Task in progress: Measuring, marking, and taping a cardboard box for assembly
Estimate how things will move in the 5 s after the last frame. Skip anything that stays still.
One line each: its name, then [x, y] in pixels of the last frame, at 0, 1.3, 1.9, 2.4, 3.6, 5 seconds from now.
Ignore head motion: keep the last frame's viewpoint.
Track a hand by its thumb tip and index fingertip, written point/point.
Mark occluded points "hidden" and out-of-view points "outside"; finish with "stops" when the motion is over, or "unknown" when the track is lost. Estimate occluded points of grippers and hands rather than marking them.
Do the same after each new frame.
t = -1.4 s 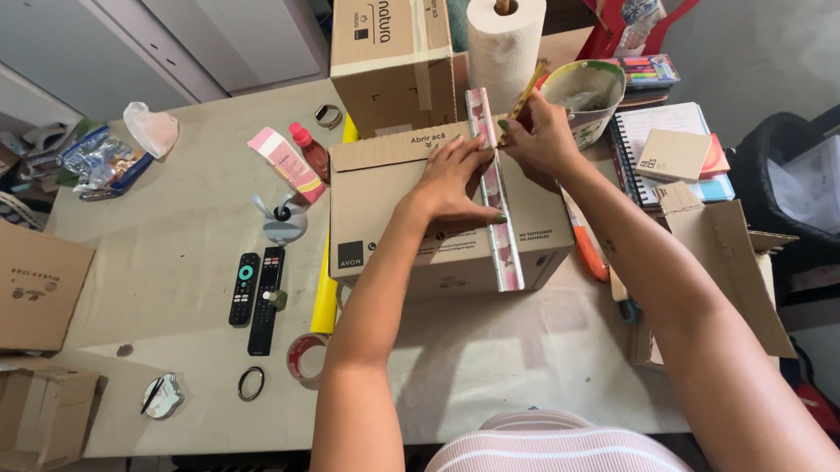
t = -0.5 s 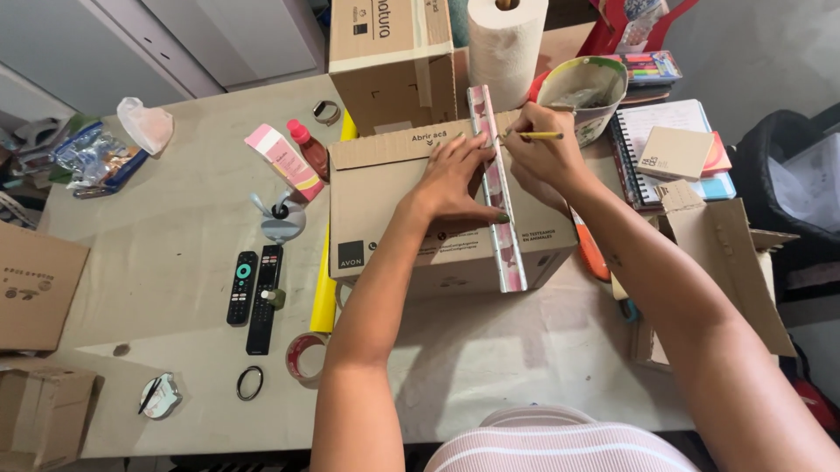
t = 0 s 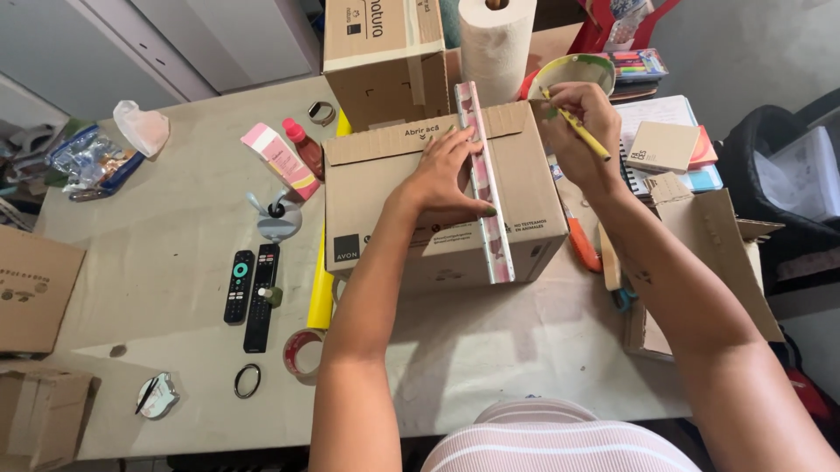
Avon cardboard box: [441, 199] [456, 208] [449, 215] [451, 202] [484, 197] [484, 187]
pink patterned ruler: [484, 182] [587, 80] [526, 98] [597, 124] [504, 81] [459, 121]
yellow pencil: [576, 126] [607, 65] [555, 97] [640, 124] [577, 98] [526, 96]
left hand: [492, 212]/[484, 148] [348, 196]/[320, 172] [355, 204]/[343, 182] [376, 267]/[313, 199] [391, 156]/[386, 138] [349, 148]/[385, 152]
right hand: [553, 117]/[554, 105] [582, 86]/[574, 98] [542, 116]/[554, 133] [609, 142]/[601, 160] [575, 102]/[581, 103] [505, 101]/[541, 94]

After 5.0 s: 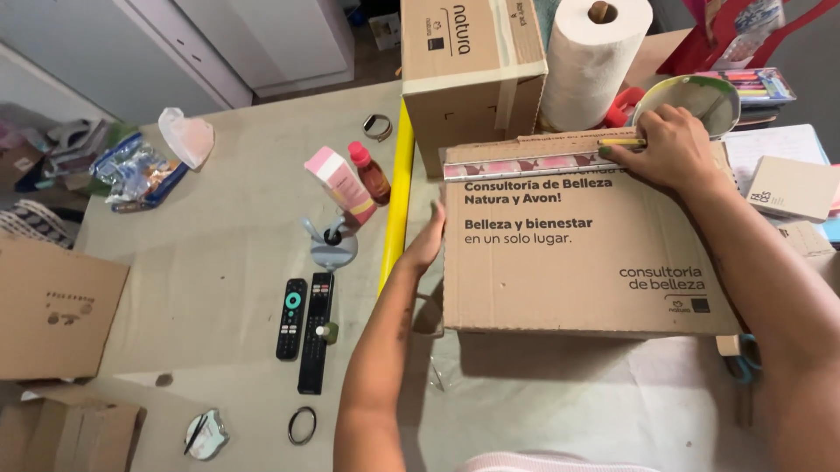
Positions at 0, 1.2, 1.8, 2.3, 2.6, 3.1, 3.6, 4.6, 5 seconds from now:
Avon cardboard box: [577, 243] [591, 238] [606, 211] [609, 213] [610, 210] [615, 210] [617, 210] [615, 209] [603, 215]
pink patterned ruler: [545, 164] [562, 157] [604, 118] [612, 117] [612, 119] [610, 126] [611, 124] [609, 125] [590, 129]
yellow pencil: [630, 142] [707, 132] outside outside outside outside outside outside [811, 63]
left hand: [434, 199]/[464, 196] [455, 172]/[447, 146] [451, 154]/[442, 111] [448, 157]/[437, 115] [450, 158]/[439, 115] [449, 159]/[438, 115] [450, 158]/[434, 114] [448, 159]/[439, 113] [450, 154]/[443, 115]
right hand: [605, 147]/[647, 139] [668, 156]/[682, 144] [768, 100]/[783, 91] [785, 104]/[804, 88] [779, 106]/[806, 88] [786, 122]/[805, 91] [781, 119]/[808, 90] [784, 117]/[806, 90] [747, 124]/[756, 113]

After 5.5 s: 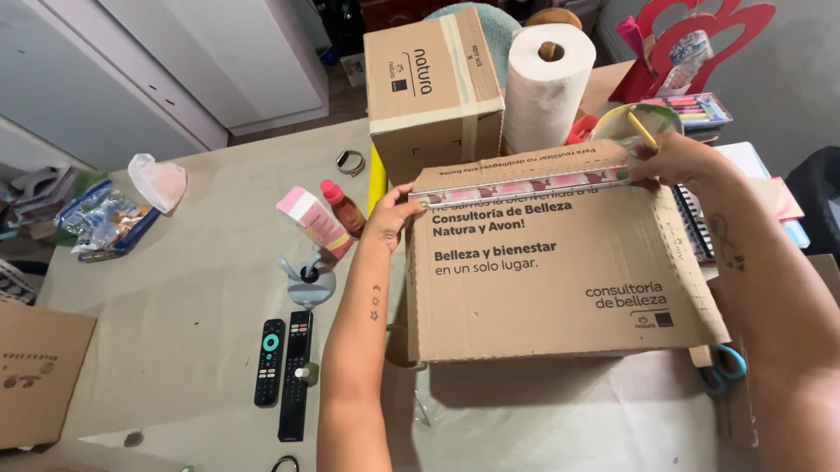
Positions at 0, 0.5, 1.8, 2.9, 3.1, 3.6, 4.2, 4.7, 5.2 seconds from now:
pink patterned ruler: [520, 187] [518, 187] [523, 185] [526, 184] [526, 184] [523, 185] [505, 251] [540, 321] [537, 317]
yellow pencil: [646, 135] [638, 137] [635, 118] [624, 130] [625, 129] [645, 180] [630, 271] [698, 364] [692, 361]
left hand: [424, 207]/[417, 187] [422, 206]/[407, 177] [606, 233]/[581, 188] [609, 231]/[582, 191] [611, 231]/[583, 191] [593, 227]/[575, 176] [418, 272]/[415, 248] [440, 340]/[427, 316] [428, 334]/[422, 325]
right hand: [630, 178]/[642, 166] [621, 182]/[643, 155] [590, 154]/[593, 141] [587, 160]/[588, 154] [587, 159]/[589, 154] [606, 167]/[598, 159] [594, 252]/[587, 245] [660, 333]/[649, 322] [667, 321]/[645, 319]

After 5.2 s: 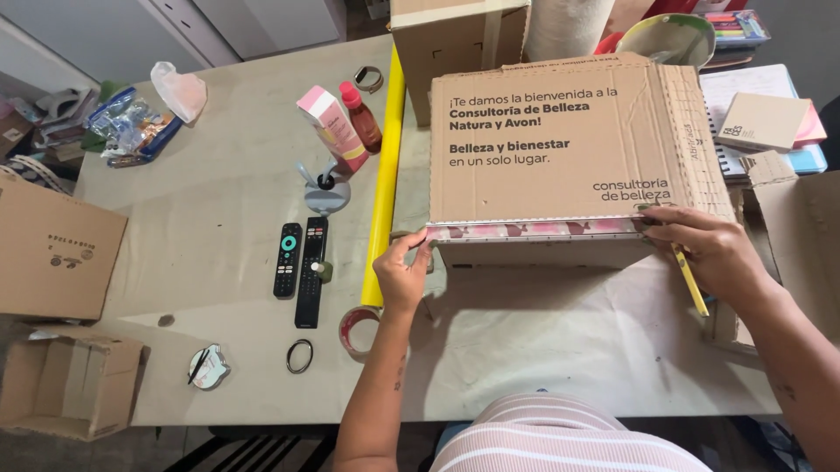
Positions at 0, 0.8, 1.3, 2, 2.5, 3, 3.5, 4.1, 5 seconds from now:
pink patterned ruler: [538, 229] [534, 229] [537, 228] [529, 230] [527, 231] [527, 232] [538, 231] [552, 186] [590, 165]
yellow pencil: [688, 275] [689, 273] [700, 265] [698, 176] [692, 177] [693, 178] [712, 175] [816, 207] [783, 212]
left hand: [429, 242]/[424, 232] [514, 267]/[493, 229] [530, 257]/[533, 227] [536, 268]/[545, 225] [539, 271]/[545, 227] [536, 272]/[546, 226] [528, 245]/[542, 227] [547, 160]/[554, 159] [597, 187]/[588, 123]
right hand: [668, 238]/[647, 234] [658, 239]/[646, 236] [663, 235]/[652, 221] [636, 204]/[649, 198] [634, 202]/[644, 199] [635, 200]/[642, 197] [649, 181]/[649, 172] [755, 165]/[742, 168] [729, 174]/[724, 179]

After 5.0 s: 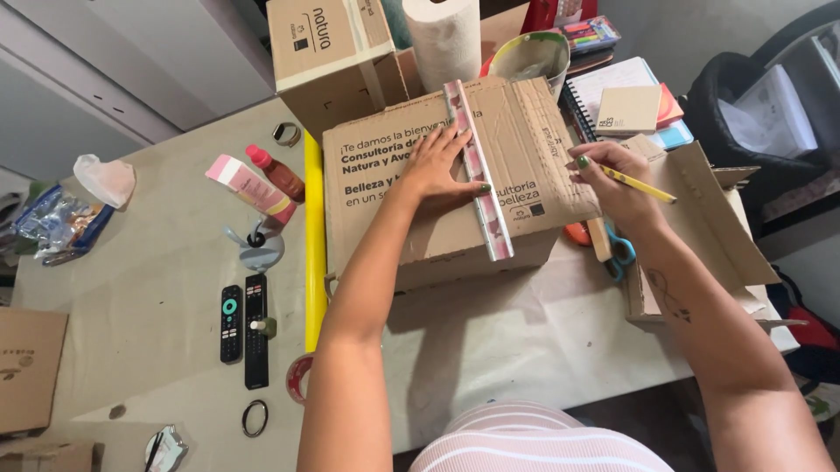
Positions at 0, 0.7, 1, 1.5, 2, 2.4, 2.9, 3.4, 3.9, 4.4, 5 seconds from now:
Avon cardboard box: [449, 184] [425, 174] stops
pink patterned ruler: [478, 170] [456, 152] stops
yellow pencil: [627, 181] [558, 162] [559, 160] [558, 160] [560, 161] [559, 160] [559, 160] [559, 160] [561, 158] [561, 159] [572, 93]
left hand: [486, 189]/[469, 134] [468, 169]/[452, 124] [470, 172]/[455, 124] [472, 177]/[453, 122] stops
right hand: [577, 157]/[576, 162] [532, 154]/[529, 141] [528, 151]/[524, 138] [528, 150]/[525, 136] [529, 150]/[529, 138] [528, 150]/[528, 138] [528, 153]/[527, 138] [529, 152]/[528, 137] [530, 152]/[528, 138] [529, 151]/[528, 137] [556, 68]/[553, 76]

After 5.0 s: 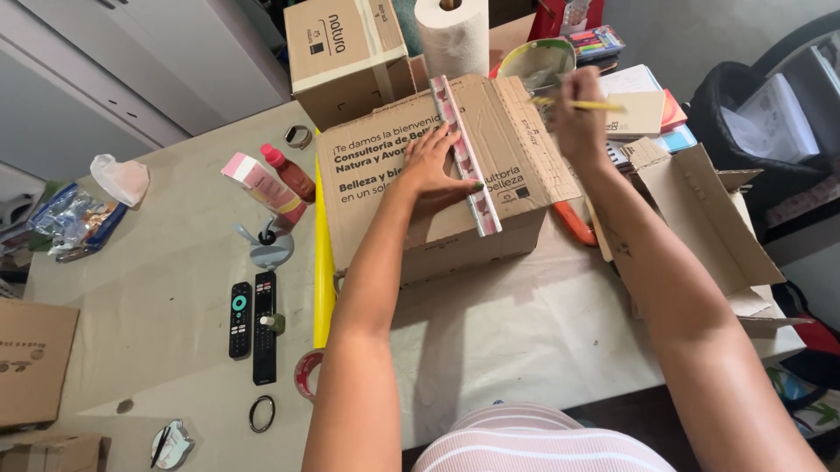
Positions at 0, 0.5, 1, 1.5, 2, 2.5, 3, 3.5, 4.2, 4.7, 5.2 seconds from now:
pink patterned ruler: [465, 156] [463, 158] [463, 158] [467, 157] [467, 158] [468, 158] [468, 158] [469, 155] [467, 158] [467, 155] [452, 179]
yellow pencil: [583, 105] [484, 107] [470, 103] [497, 158] [526, 209] [528, 180] [512, 134] [496, 115] [466, 104] [499, 174] [565, 165]
left hand: [476, 188]/[459, 132] [479, 186]/[458, 134] [481, 188]/[459, 137] [481, 190]/[460, 137] [481, 191]/[461, 136] [481, 188]/[462, 135] [480, 190]/[461, 136] [483, 189]/[463, 135] [480, 188]/[461, 135] [481, 187]/[462, 130] [465, 213]/[447, 152]
right hand: [566, 81]/[563, 88] [476, 105]/[469, 97] [464, 102]/[462, 94] [485, 169]/[489, 163] [503, 224]/[515, 223] [508, 194]/[518, 189] [504, 143]/[499, 130] [493, 122]/[486, 109] [474, 107]/[466, 113] [505, 170]/[506, 185] [567, 170]/[548, 171]

